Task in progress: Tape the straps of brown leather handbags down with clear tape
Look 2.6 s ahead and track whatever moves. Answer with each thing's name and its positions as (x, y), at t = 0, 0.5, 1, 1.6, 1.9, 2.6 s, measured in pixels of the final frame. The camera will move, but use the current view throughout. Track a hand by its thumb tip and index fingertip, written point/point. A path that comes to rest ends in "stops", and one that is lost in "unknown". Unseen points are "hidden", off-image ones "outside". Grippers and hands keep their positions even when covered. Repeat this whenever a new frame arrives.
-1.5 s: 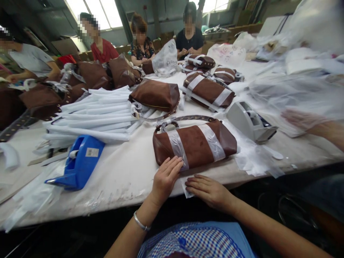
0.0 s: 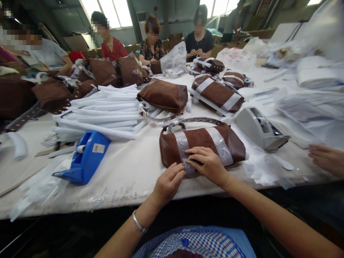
piece of clear tape: hidden hidden hidden (283, 151) (293, 150) (234, 188)
right hand: (189, 161)/(188, 160) (215, 146)/(210, 142) (276, 123)/(271, 128) (291, 148)/(282, 152) (297, 149)/(293, 153) (248, 193)/(235, 192)

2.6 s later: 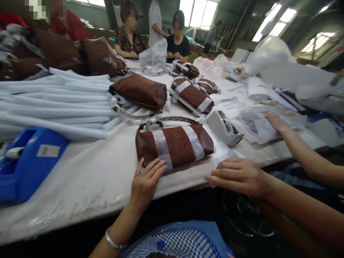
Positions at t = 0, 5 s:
plain brown leather handbag: (140, 91) (164, 149)
left hand: (159, 172)/(168, 166) (161, 140)/(163, 128)
right hand: (217, 182)/(208, 182) (173, 188)/(168, 186)

